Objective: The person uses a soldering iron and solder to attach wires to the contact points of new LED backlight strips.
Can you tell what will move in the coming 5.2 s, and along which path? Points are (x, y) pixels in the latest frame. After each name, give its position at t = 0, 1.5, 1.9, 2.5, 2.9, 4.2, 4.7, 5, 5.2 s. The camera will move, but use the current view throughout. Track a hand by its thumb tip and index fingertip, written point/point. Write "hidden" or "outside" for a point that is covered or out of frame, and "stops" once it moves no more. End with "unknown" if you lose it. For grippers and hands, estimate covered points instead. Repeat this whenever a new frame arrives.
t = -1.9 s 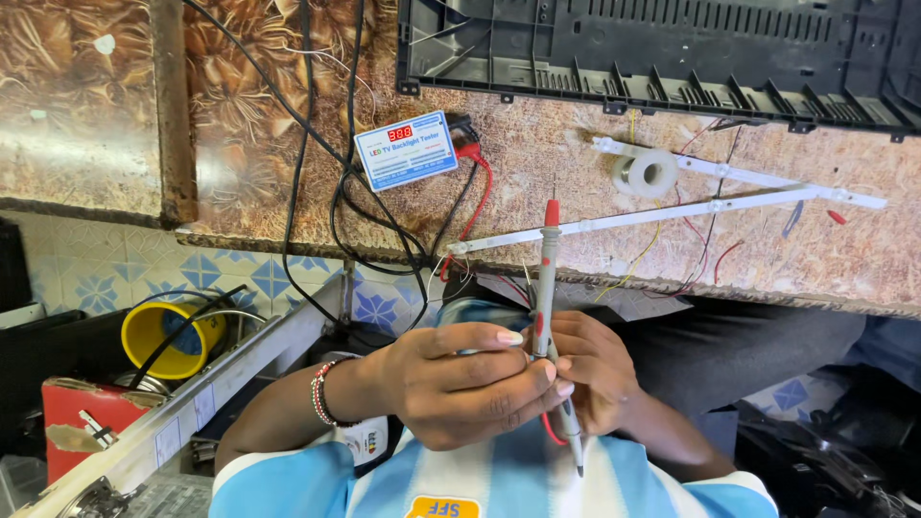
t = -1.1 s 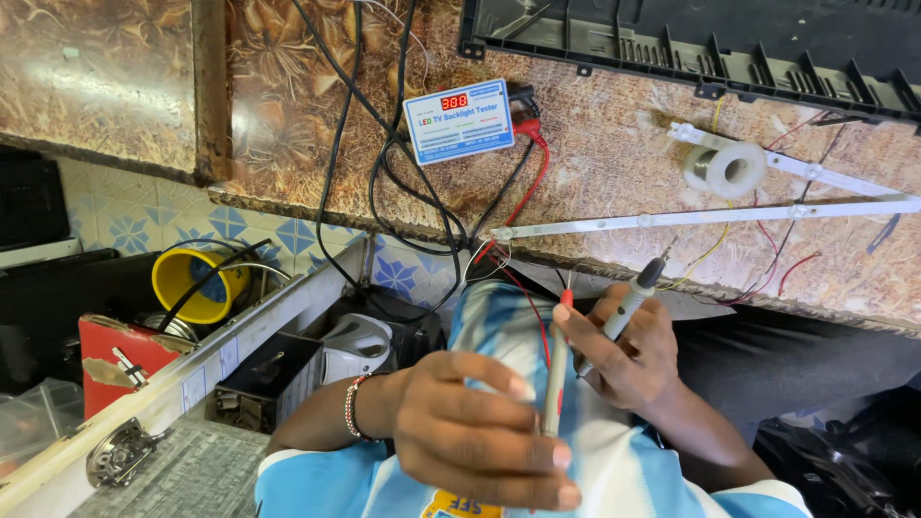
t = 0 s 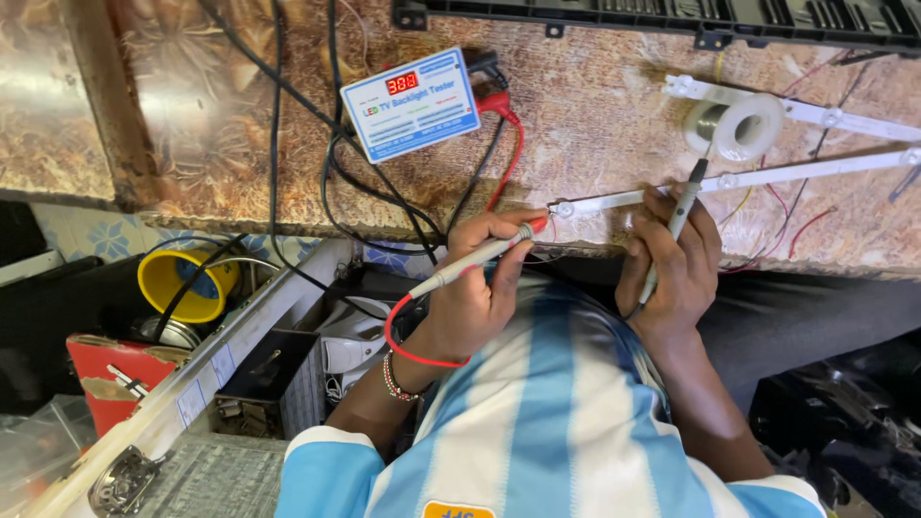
red-tipped grey test probe: (479, 258) (479, 240) stops
black-tipped grey test probe: (672, 230) (677, 229) (675, 229) (653, 300) (628, 305) (607, 306) stops
right hand: (634, 241)/(634, 213) (635, 241)/(636, 213) (638, 239)/(636, 213) (632, 326)/(635, 271) (607, 296)/(611, 280) (578, 287)/(579, 272) stops

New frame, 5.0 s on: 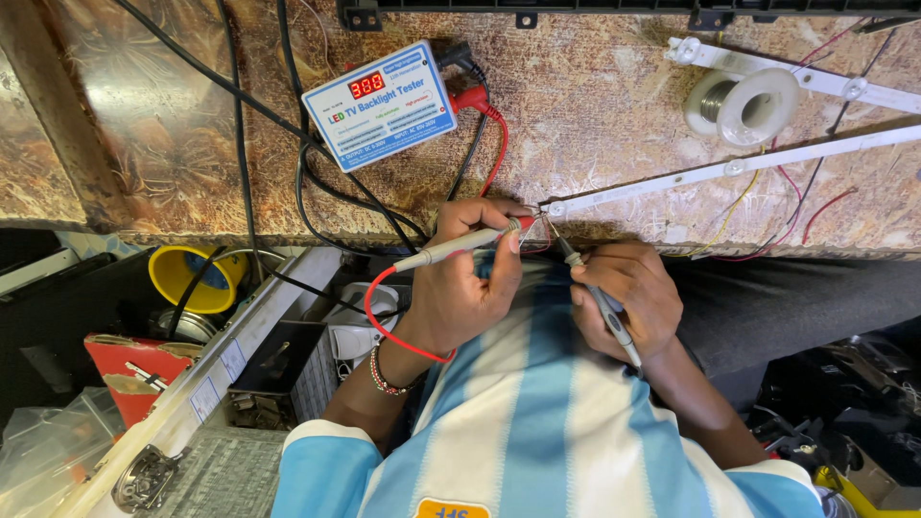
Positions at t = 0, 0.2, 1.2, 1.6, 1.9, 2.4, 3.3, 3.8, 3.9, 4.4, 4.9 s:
red-tipped grey test probe: (460, 245) (462, 243) (429, 268) (394, 397) (376, 397) (496, 276) (578, 264) (406, 323) (382, 323) (287, 300) outside
black-tipped grey test probe: (604, 307) (604, 305) (654, 324) (572, 283) (490, 289) (592, 321) (659, 328) (542, 286) (547, 278) (343, 263) outside
white LED backlight strip: (738, 167) (738, 167) (738, 167) (738, 167) (738, 167) (738, 167) (738, 167) (738, 167) (738, 167) (738, 167) (817, 154)
left hand: (515, 234)/(502, 222) (516, 231)/(503, 220) (475, 254)/(480, 233) (464, 439)/(416, 412) (450, 418)/(376, 426) (477, 333)/(483, 375) (415, 190)/(266, 49) (404, 401)/(429, 376) (379, 395)/(437, 329) (330, 341)/(334, 322) (35, 74)/outside
right hand: (578, 286)/(570, 270) (574, 289)/(569, 269) (635, 320)/(625, 292) (504, 309)/(517, 284) (449, 353)/(413, 332) (492, 352)/(555, 371) (563, 344)/(619, 353) (471, 344)/(485, 265) (498, 340)/(526, 257) (455, 376)/(483, 380) (610, 264)/(613, 235)

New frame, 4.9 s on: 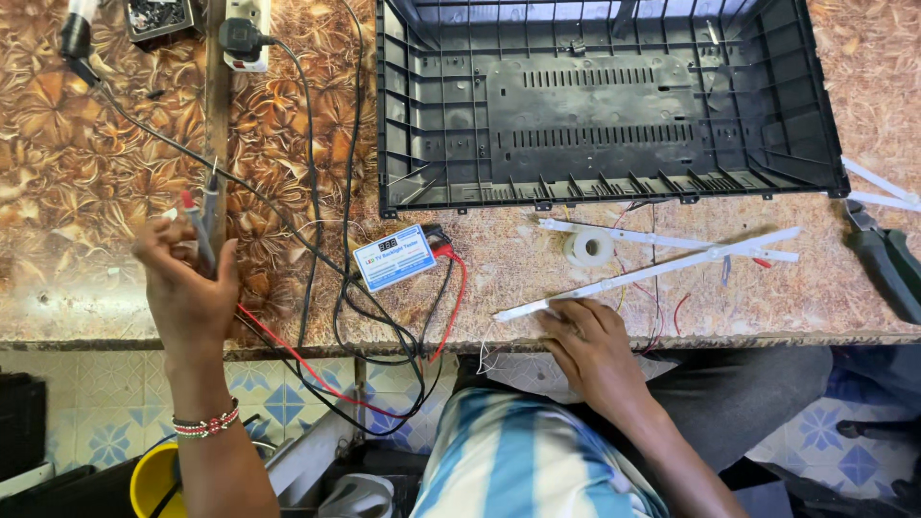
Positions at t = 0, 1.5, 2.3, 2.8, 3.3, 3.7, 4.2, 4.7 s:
red-tipped grey test probe: (200, 232) (246, 253) stops
black-tipped grey test probe: (210, 216) (261, 239) stops
thin white wire: (485, 357) (444, 414) (468, 348) (478, 343) (463, 343) (434, 338) (414, 334) (490, 352)
thin red wire with connector: hidden (512, 380) (521, 352) (583, 350) (635, 330) (622, 309) (612, 276) (606, 272)
left hand: (232, 245)/(169, 226) (470, 361)/(495, 386) (473, 305)/(494, 298) (486, 304)/(509, 294) (483, 325)/(495, 311) (439, 355)/(447, 310) (440, 352)/(439, 319) (545, 434)/(546, 420)
right hand: (545, 344)/(539, 320) (557, 302)/(555, 300) (558, 402)/(537, 389) (662, 380)/(658, 371) (713, 353)/(716, 349) (715, 323)/(717, 318) (674, 309)/(674, 304) (525, 391)/(514, 369)

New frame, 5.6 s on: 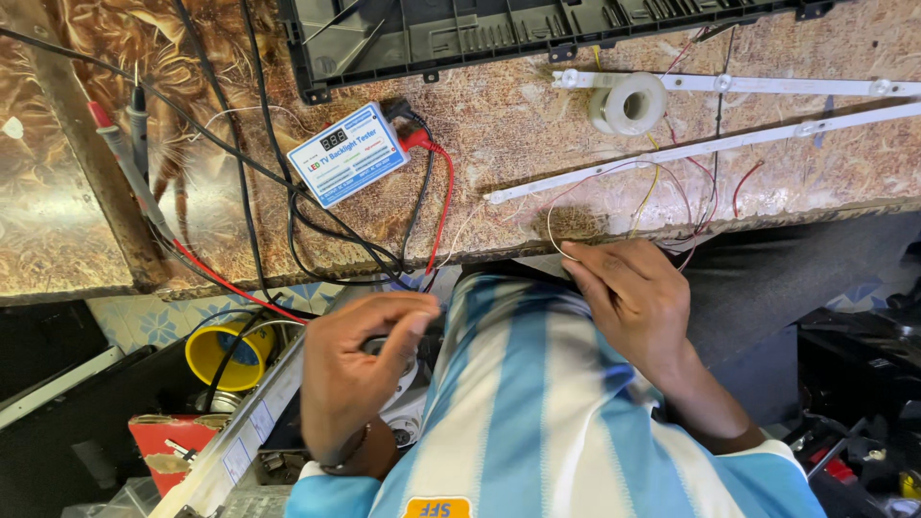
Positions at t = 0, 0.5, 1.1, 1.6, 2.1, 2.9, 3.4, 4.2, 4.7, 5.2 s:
soldering iron: hidden hidden outside (634, 280) (633, 345) (573, 298) (574, 295) (621, 336) (595, 314) (582, 299)
thin white wire: (448, 256) (443, 264) (437, 274) (437, 274) (457, 250) (446, 244) stops
left hand: (425, 315)/(435, 313) (363, 260)/(342, 219) outside (578, 455)/(568, 402) (490, 229)/(479, 214) (472, 214)/(471, 207) stops
right hand: (567, 264)/(566, 247) (604, 250)/(611, 220) (619, 281)/(607, 259) (571, 331)/(589, 317) (657, 394)/(646, 347) (590, 347)/(582, 302) (597, 341)/(589, 296) (640, 373)/(635, 344) (590, 314)/(591, 333) (582, 294)/(576, 303)

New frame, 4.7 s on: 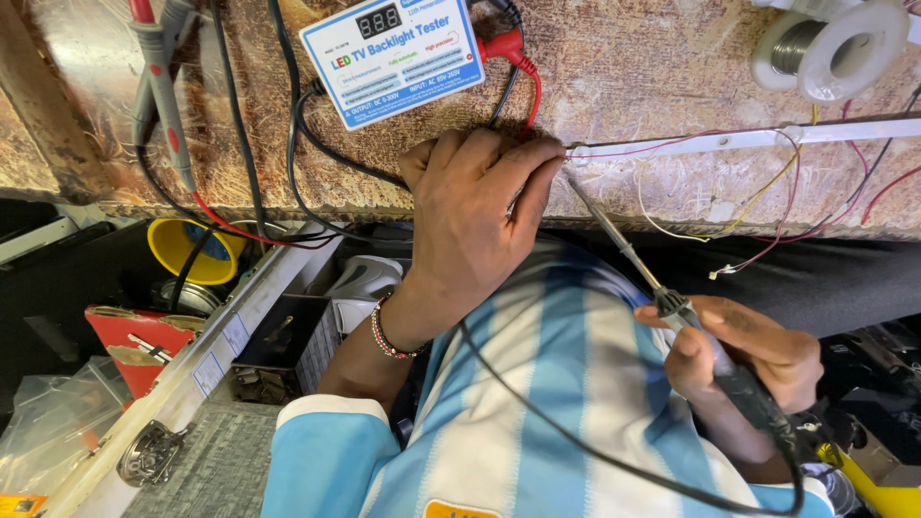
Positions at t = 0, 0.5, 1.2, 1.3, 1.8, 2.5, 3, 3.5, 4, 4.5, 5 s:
soldering iron: (679, 314) (669, 294) (679, 300) (690, 319) (685, 329) (663, 295) (664, 294) (665, 296) (667, 292) (672, 292) (684, 322)
thin white wire: (514, 204) (513, 205) (514, 206) (512, 206) (515, 200) (539, 172) (539, 173) (538, 175) (537, 175) (537, 176) (532, 185)
left hand: (558, 162)/(556, 151) (554, 161)/(556, 148) (557, 159)/(558, 150) (557, 162)/(557, 153) (552, 194)/(547, 169) (541, 183)/(538, 178) (539, 180)/(529, 184) (533, 181)/(524, 185) stops
right hand: (681, 318)/(661, 331) (684, 295)/(650, 291) (717, 299)/(691, 335) (716, 316)/(680, 348) (703, 340)/(664, 348) (687, 301)/(687, 319) (690, 308)/(696, 299) (690, 304)/(692, 306) (703, 300)/(706, 291) (705, 298)/(708, 293) (714, 329)/(696, 367)

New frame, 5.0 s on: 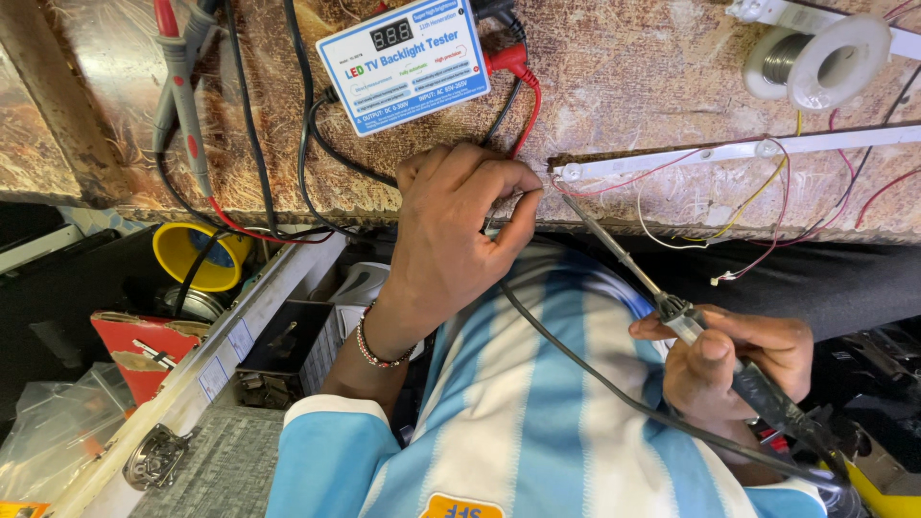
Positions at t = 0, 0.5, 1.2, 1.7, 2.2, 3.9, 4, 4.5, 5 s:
soldering iron: (682, 321) (685, 324) (674, 302) (671, 295) (667, 295) (802, 421) (830, 425) (814, 409) (907, 430)
thin white wire: (535, 189) (541, 189) (543, 176) (539, 175) (542, 177) (522, 225) (560, 218) (560, 218) hidden
left hand: (536, 191)/(530, 192) (537, 191)/(526, 194) (546, 180)/(538, 187) (539, 177)/(535, 189) (537, 177)/(537, 187) (555, 203)/(545, 186) (573, 229)/(568, 218) (513, 262)/(490, 260) (576, 223)/(572, 176)
right hand: (710, 326)/(695, 365) (715, 326)/(669, 360) (706, 310)/(705, 314) (704, 303)/(711, 297) (694, 299)/(690, 312) (782, 446)/(834, 439) (828, 466)/(844, 435) (866, 459)/(842, 405) (887, 437)/outside

